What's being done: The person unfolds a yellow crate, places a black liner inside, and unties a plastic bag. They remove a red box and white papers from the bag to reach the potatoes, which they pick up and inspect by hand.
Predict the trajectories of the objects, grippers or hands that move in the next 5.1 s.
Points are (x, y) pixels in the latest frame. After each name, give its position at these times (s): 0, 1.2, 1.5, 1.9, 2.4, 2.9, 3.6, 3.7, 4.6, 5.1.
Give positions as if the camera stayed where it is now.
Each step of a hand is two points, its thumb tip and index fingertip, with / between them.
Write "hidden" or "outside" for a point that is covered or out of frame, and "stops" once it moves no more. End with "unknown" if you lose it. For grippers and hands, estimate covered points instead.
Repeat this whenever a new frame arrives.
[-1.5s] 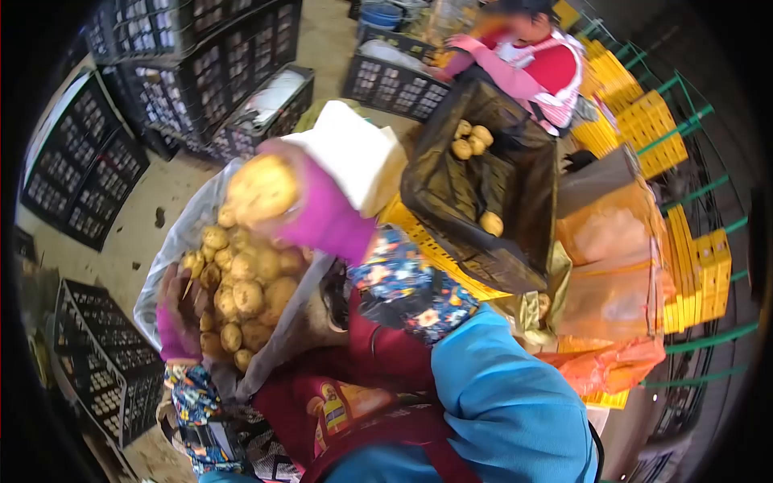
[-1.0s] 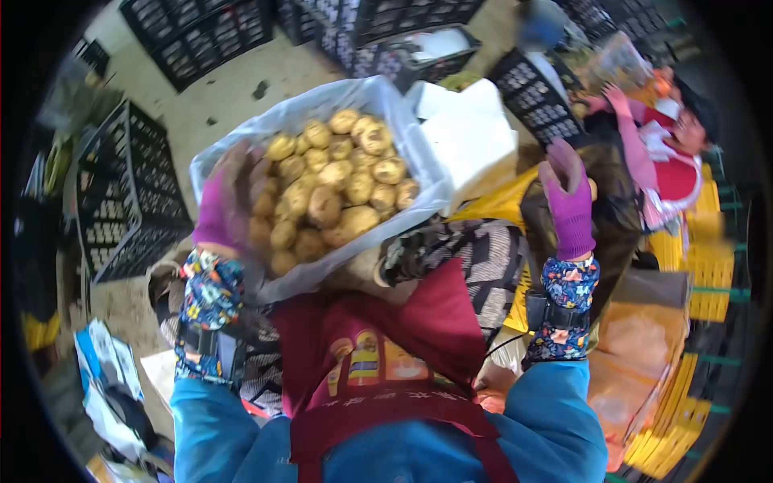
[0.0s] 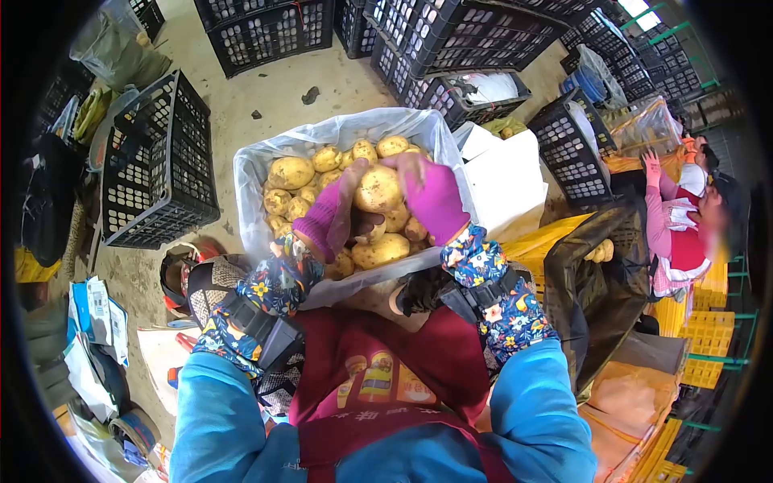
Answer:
oblong muddy yellow potato: (378, 190) (384, 164) (372, 161) (488, 179) hidden hidden hidden hidden hidden hidden
large dirt-speckled potato: hidden hidden hidden hidden hidden (363, 226) (381, 192) (385, 188) (427, 192) hidden
left hand: (363, 158)/(380, 182) (370, 164)/(368, 135) (358, 151)/(356, 128) (349, 173)/(338, 143) (357, 177)/(362, 164) (333, 159)/(332, 150) (370, 166)/(388, 173) (369, 163)/(393, 174) (361, 181)/(367, 169) (347, 166)/(355, 159)
right hand: (395, 168)/(395, 152) (397, 143)/(393, 132) (368, 178)/(377, 137) (496, 197)/(493, 164) (659, 428)/(665, 422) (373, 249)/(376, 210) (386, 185)/(403, 171) (403, 165)/(407, 168) (416, 199)/(426, 160) (650, 454)/(654, 464)

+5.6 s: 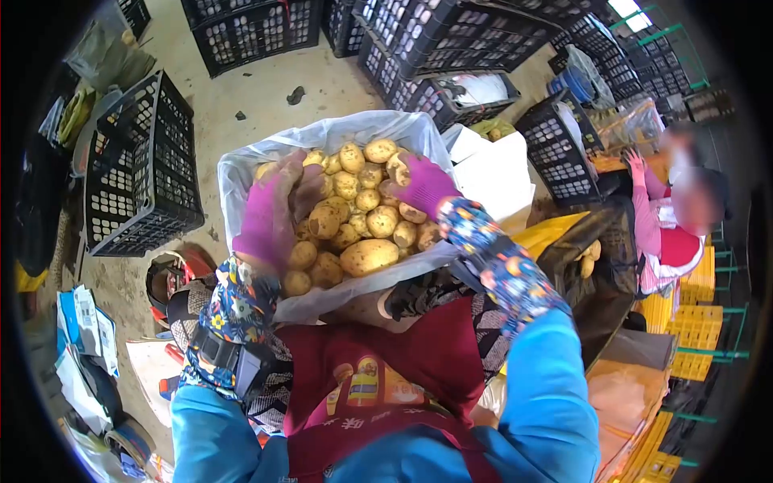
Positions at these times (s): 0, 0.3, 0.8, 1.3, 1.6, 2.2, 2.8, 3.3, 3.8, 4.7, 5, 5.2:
large lumpy yellow potato: (401, 169) (396, 163) (379, 173) (347, 160) (368, 177) (364, 188) (384, 187) (359, 167) (359, 172) (353, 170) (352, 174) (346, 168)
left hand: (293, 162)/(306, 154) (291, 160)/(304, 154) (363, 175)/(374, 174) (364, 177)/(350, 150) (377, 189)/(350, 141) (350, 164)/(335, 151) (366, 196)/(361, 133) (369, 200)/(344, 142) (359, 187)/(364, 171) (339, 158)/(356, 171) (336, 156)/(356, 171) (341, 159)/(347, 166)
right hand: (407, 193)/(413, 167) (389, 179)/(405, 150) (368, 195)/(397, 142) (387, 150)/(383, 145) (401, 136)/(387, 143) (378, 154)/(369, 151) (403, 144)/(382, 139) (372, 160)/(388, 142) (396, 146)/(393, 138) (342, 208)/(377, 131) (365, 165)/(383, 137) (372, 159)/(382, 130)

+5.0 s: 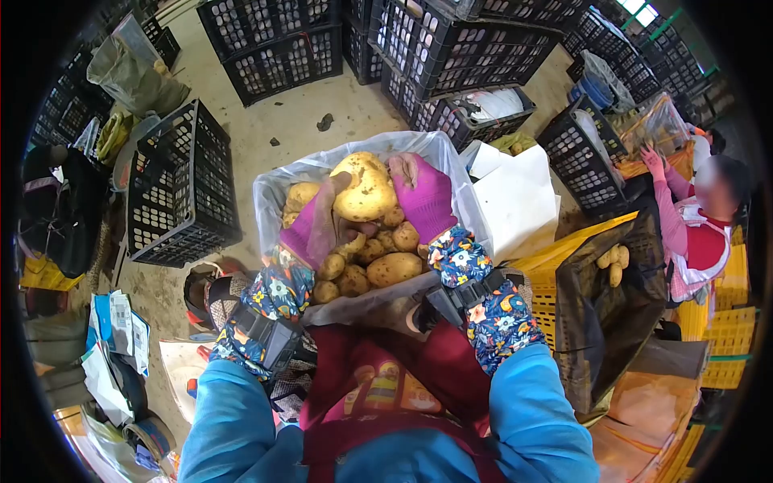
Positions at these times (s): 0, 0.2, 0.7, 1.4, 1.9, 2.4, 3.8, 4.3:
large lumpy yellow potato: (362, 186) (357, 180) (371, 194) (371, 193) (370, 200) (363, 199) hidden hidden
oval yellow potato: hidden hidden hidden hidden hidden hidden (418, 211) (360, 208)
left hand: (347, 170)/(368, 183) (351, 173)/(360, 180) (339, 173)/(349, 179) (347, 189)/(353, 182) (353, 199)/(356, 175) (363, 218)/(360, 179) (320, 190)/(328, 186) (361, 197)/(381, 189)
right hand: (373, 177)/(391, 153) (378, 172)/(389, 147) (375, 183)/(373, 166) (366, 188)/(376, 160) (378, 203)/(376, 170) (382, 177)/(379, 171) (423, 229)/(420, 201) (370, 190)/(374, 172)

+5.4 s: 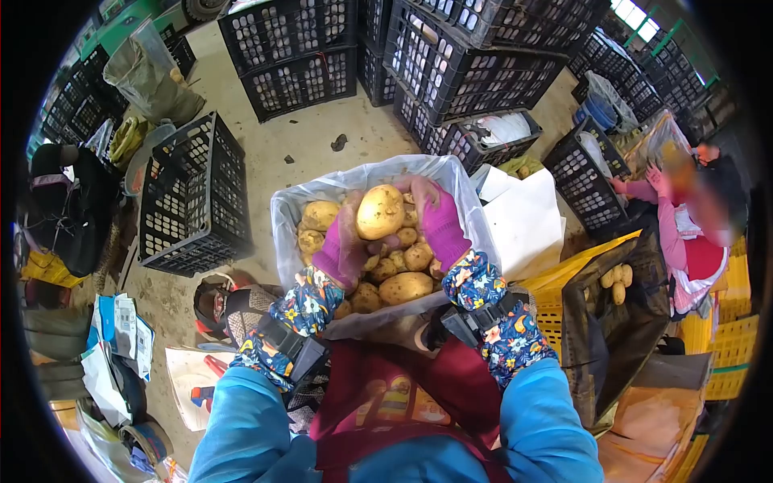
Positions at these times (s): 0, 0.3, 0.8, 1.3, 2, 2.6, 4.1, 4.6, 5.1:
oval yellow potato: (380, 211) (391, 212) (620, 324) (616, 321) (607, 315) stops
medium yellow potato: hidden hidden hidden hidden (403, 233) (402, 222) (415, 206) (414, 220) hidden
left hand: (365, 200)/(386, 204) (359, 204)/(372, 187) (341, 198)/(356, 194) (347, 201)/(359, 192) (414, 241)/(412, 225) (404, 238)/(397, 200) (387, 209)/(382, 182) (389, 216)/(395, 218) (322, 199)/(338, 197)
right hand: (403, 193)/(399, 184) (395, 224)/(398, 186) (628, 299)/(644, 280) (440, 280)/(429, 273) (417, 219)/(415, 216) (410, 199)/(414, 198) (429, 189)/(404, 206) (412, 218)/(412, 197) (608, 254)/(607, 252)

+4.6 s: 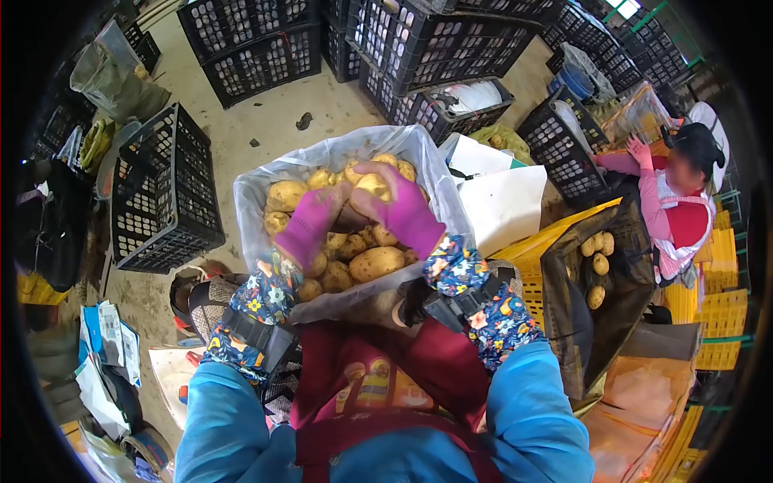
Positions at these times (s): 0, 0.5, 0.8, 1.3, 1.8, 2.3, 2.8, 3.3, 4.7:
round muddy yellow potato: hidden hidden hidden (342, 192) (360, 184) (361, 173) (353, 183) (581, 210) hidden
left hand: (347, 187)/(355, 189) (274, 175)/(293, 172) (281, 170)/(300, 166) (357, 190)/(334, 171) (334, 183)/(343, 167) (336, 176)/(332, 154) (326, 177)/(326, 161) (326, 201)/(334, 193) (224, 165)/(263, 166)
right hand: (369, 186)/(370, 165) (588, 219)/(586, 216) (378, 242)/(381, 219) (346, 215)/(350, 165) (350, 206)/(367, 152) (369, 167)/(358, 169) (374, 165)/(351, 183) (605, 224)/(574, 198) (359, 197)/(364, 186)

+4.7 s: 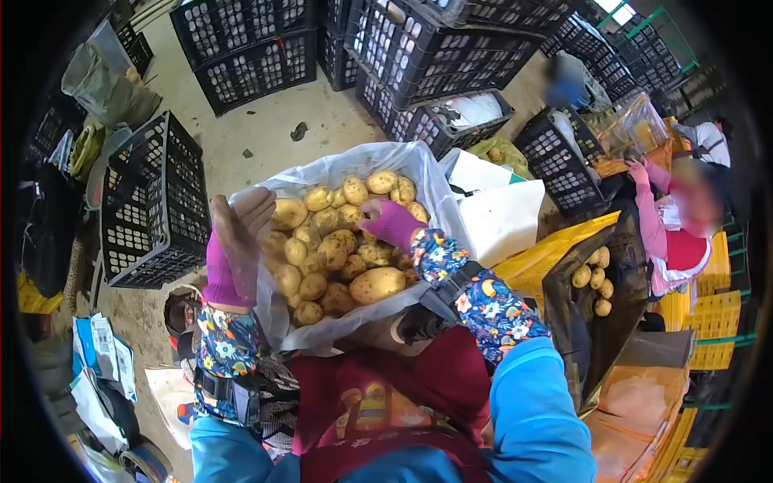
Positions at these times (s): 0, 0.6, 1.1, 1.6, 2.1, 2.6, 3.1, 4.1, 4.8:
small yellow potato: (351, 216) (348, 189) (386, 218) (572, 253) hidden hidden hidden hidden hidden
speckled oval yellow potato: hidden hidden hidden hidden hidden (314, 200) (320, 221) (364, 222) hidden
left hand: (219, 197)/(261, 194) (274, 203)/(288, 197) (379, 239)/(386, 208) (348, 239)/(352, 209) (257, 218)/(252, 198) (231, 212)/(238, 199) (294, 211)/(320, 214) (353, 224)/(349, 191) (212, 205)/(246, 192)
right hand: (361, 222)/(366, 208) (346, 195)/(357, 169) (388, 247)/(409, 208) (547, 268)/(572, 236) (563, 235)/(563, 240) (321, 199)/(336, 197) (327, 236)/(330, 191) (362, 244)/(370, 189) (447, 261)/(445, 227)

